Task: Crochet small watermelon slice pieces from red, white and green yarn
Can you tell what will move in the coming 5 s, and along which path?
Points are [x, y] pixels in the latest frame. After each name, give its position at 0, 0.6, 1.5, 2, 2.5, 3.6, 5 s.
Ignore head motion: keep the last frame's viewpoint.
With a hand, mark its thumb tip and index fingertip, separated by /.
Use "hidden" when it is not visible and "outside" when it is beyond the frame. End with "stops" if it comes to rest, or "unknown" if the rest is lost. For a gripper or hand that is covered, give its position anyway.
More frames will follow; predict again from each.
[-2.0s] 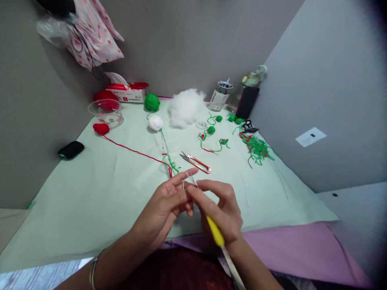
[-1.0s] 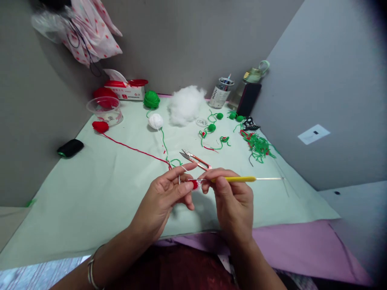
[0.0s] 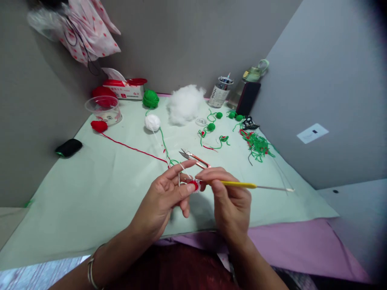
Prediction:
yellow-handled crochet hook: [239, 184] [238, 189] [238, 190] [237, 187] [246, 196] [239, 189] [240, 190]
left hand: [198, 181]/[195, 160] [198, 181]/[197, 162] [202, 183]/[199, 163] [199, 182]/[199, 164] [199, 184]/[195, 164] [202, 182]/[201, 165] [203, 183]/[200, 165]
right hand: [215, 178]/[203, 179] [211, 179]/[202, 179] [212, 182]/[202, 184] [213, 180]/[203, 183] [215, 189]/[202, 184] [212, 180]/[202, 180] [212, 180]/[203, 180]

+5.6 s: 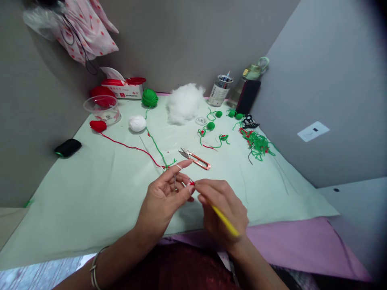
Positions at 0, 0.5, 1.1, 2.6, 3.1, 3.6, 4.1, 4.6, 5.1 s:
yellow-handled crochet hook: [226, 222] [238, 194] [239, 174] [238, 174] [239, 214] [238, 186] [239, 181] [245, 180] [249, 188]
left hand: [198, 183]/[193, 161] [201, 183]/[197, 162] [202, 183]/[203, 167] [200, 181]/[200, 170] [200, 183]/[195, 164] [201, 181]/[199, 165] [197, 177]/[198, 164] [198, 179]/[197, 166] [195, 182]/[196, 169]
right hand: [201, 196]/[191, 188] [207, 185]/[197, 181] [219, 173]/[209, 176] [221, 174]/[210, 176] [209, 195]/[197, 189] [212, 179]/[202, 180] [216, 176]/[205, 178] [220, 178]/[208, 179] [221, 182]/[209, 180]

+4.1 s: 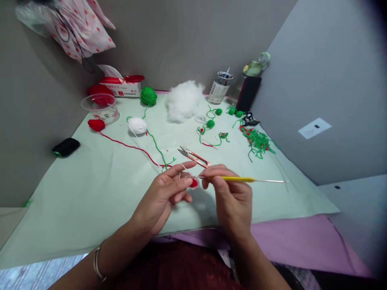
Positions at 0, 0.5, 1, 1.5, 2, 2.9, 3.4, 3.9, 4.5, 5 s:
yellow-handled crochet hook: [238, 180] [245, 178] [249, 186] [245, 197] [233, 206] [238, 175] [240, 170] [236, 180] [330, 176] [279, 160]
red and white crochet piece: [193, 183] [194, 184] [193, 183] [191, 183] [195, 188] [193, 187] [192, 189] [196, 191] [356, 242] [284, 217]
white yarn ball: [137, 126] [137, 126] [137, 126] [137, 126] [137, 126] [137, 126] [137, 126] [137, 126] [137, 126] [132, 139]
left hand: [196, 175]/[197, 162] [197, 178]/[196, 164] [194, 180]/[195, 167] [194, 179]/[194, 168] [197, 181]/[197, 165] [202, 186]/[199, 162] [203, 187]/[202, 168] [206, 193]/[204, 173] [113, 172]/[117, 165] [125, 136]/[131, 133]
right hand: [215, 175]/[204, 176] [219, 177]/[207, 177] [221, 181]/[208, 179] [209, 188]/[203, 183] [206, 189]/[198, 185] [224, 174]/[213, 179] [228, 169]/[217, 178] [217, 179]/[207, 184] [345, 191]/[353, 212] [274, 168]/[275, 188]

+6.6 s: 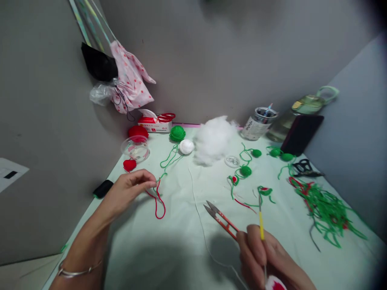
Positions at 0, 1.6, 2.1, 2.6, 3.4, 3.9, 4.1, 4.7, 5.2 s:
yellow-handled crochet hook: hidden [199, 220] [206, 228] [214, 225] [235, 273] outside hidden hidden outside
red and white crochet piece: hidden [190, 256] [199, 263] [208, 258] outside outside outside outside outside
green yarn strand: [160, 177] [168, 242] [176, 253] outside hidden outside outside outside outside
left hand: [159, 181]/[157, 185] [171, 182]/[177, 176] [177, 185]/[182, 177] unknown

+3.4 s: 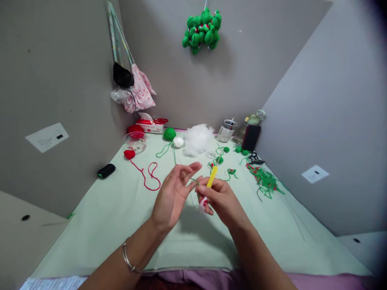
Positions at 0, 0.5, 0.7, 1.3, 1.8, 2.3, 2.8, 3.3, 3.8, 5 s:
yellow-handled crochet hook: [212, 177] [222, 196] [243, 205] [247, 238] [244, 221] [249, 210] [237, 206] [224, 210] [222, 209] [241, 271]
red and white crochet piece: [203, 205] [206, 219] [214, 224] [204, 205] [211, 219] [234, 230] [230, 236] [216, 242] [215, 242] [214, 224]
green yarn strand: [192, 180] [194, 195] [191, 194] [189, 200] [195, 204] [194, 194] [191, 195] [198, 220] [202, 208] [203, 204]
left hand: [179, 164]/[190, 177] [197, 191]/[196, 193] [198, 194]/[196, 192] [204, 210]/[208, 196] [206, 212]/[209, 209] [206, 208]/[201, 186] [198, 200]/[196, 224] [202, 210]/[193, 235] [200, 208]/[203, 215] [217, 218]/[212, 197]
right hand: [196, 187]/[196, 190] [207, 202]/[204, 208] [226, 210]/[219, 214] [212, 217]/[208, 212] [215, 211]/[211, 211] [240, 215]/[237, 216] [224, 214]/[212, 202] [209, 216]/[205, 219] [206, 219]/[201, 220] [215, 230]/[213, 221]

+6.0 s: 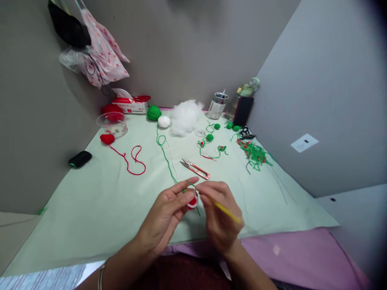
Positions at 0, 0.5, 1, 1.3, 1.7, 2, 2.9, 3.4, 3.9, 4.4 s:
yellow-handled crochet hook: [229, 213] [229, 188] [231, 188] [230, 186] [229, 182] [236, 183] [248, 231] [234, 243] [239, 206] [241, 208]
red and white crochet piece: [192, 200] [191, 195] [191, 195] [190, 192] [191, 193] [190, 194] [189, 195] [191, 198] [192, 209] [194, 197]
left hand: [196, 189]/[197, 177] [197, 194]/[194, 176] [194, 189]/[197, 177] [193, 186]/[193, 176] [193, 186]/[195, 177] [191, 187]/[194, 178] [194, 192]/[188, 172] [196, 193]/[193, 174] [192, 186]/[202, 167] [197, 192]/[207, 192]
right hand: [204, 197]/[196, 190] [208, 187]/[201, 186] [210, 186]/[203, 187] [210, 184]/[202, 186] [214, 179]/[206, 183] [220, 182]/[208, 188] [212, 209]/[200, 204] [203, 208]/[198, 201] [211, 203]/[202, 205] [210, 199]/[201, 199]

